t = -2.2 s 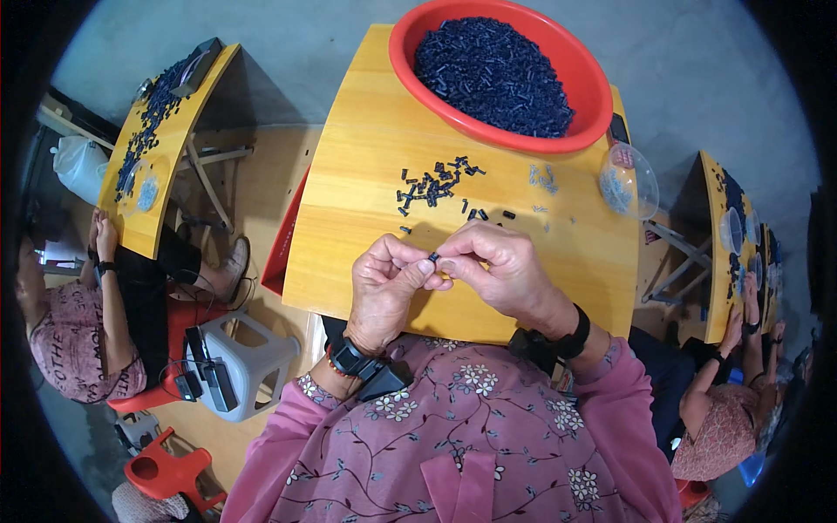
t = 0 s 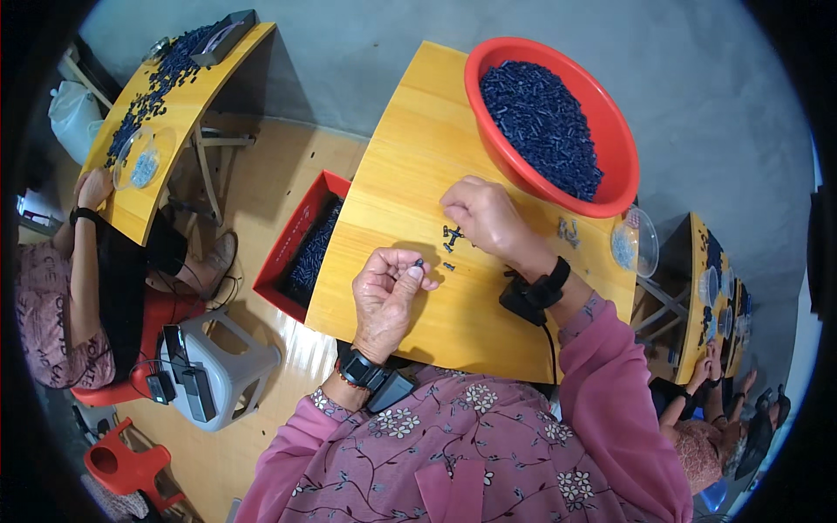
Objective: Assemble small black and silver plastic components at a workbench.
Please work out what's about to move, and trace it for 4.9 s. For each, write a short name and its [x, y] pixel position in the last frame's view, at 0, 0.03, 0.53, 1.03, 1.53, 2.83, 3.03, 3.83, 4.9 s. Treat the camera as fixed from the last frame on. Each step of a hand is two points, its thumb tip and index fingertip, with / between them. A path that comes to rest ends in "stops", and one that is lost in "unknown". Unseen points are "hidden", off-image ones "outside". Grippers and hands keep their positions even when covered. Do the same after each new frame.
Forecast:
black plastic tube component: [420, 263] [420, 263] [436, 274] [470, 315] [508, 358] [513, 372] [511, 370] [502, 351] hidden
small black plastic insert: hidden hidden [449, 271] [477, 316] [516, 353] hidden hidden hidden hidden
left hand: [418, 265]/[416, 258] [418, 266]/[416, 258] [432, 278]/[435, 269] [463, 318]/[470, 314] [500, 363]/[507, 354] [502, 365]/[505, 360] [502, 365]/[504, 361] [491, 352]/[499, 350] [489, 352]/[491, 353]
right hand: [453, 212]/[451, 206] [453, 209]/[452, 204] [453, 261]/[447, 252] [485, 313]/[479, 302] [523, 355]/[522, 341] [534, 380]/[536, 378] [529, 378]/[531, 377] [495, 372]/[510, 351] [495, 371]/[508, 356]

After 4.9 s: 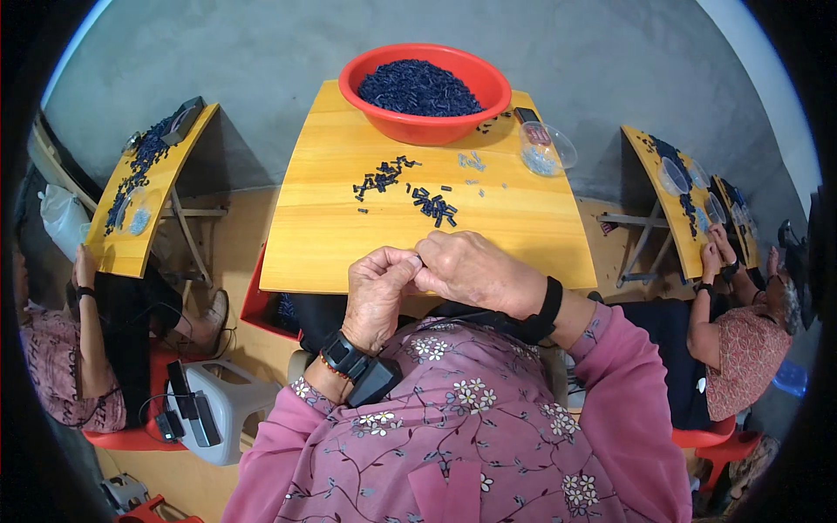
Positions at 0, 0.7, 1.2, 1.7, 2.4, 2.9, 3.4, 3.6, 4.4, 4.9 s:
black plastic tube component: hidden [362, 228] [267, 217] [239, 254] hidden hidden hidden hidden hidden hidden
black plastic tube component: hidden hidden hidden hidden hidden hidden [415, 228] [399, 234] [401, 252] [405, 254]
left hand: [412, 261]/[416, 262] [357, 233]/[357, 234] [269, 223]/[264, 217] [231, 254]/[230, 254] [301, 218]/[304, 213] [436, 229]/[425, 228] [411, 233]/[404, 234] [396, 238]/[394, 228] [386, 250]/[389, 252] [394, 254]/[392, 249]
right hand: [424, 276]/[435, 263] [438, 261]/[439, 248] [488, 177]/[487, 175] [483, 182]/[486, 183] [506, 205]/[500, 198] [496, 247]/[489, 241] [499, 240]/[494, 232] [494, 246]/[489, 241] [416, 248]/[412, 242] [418, 251]/[412, 246]

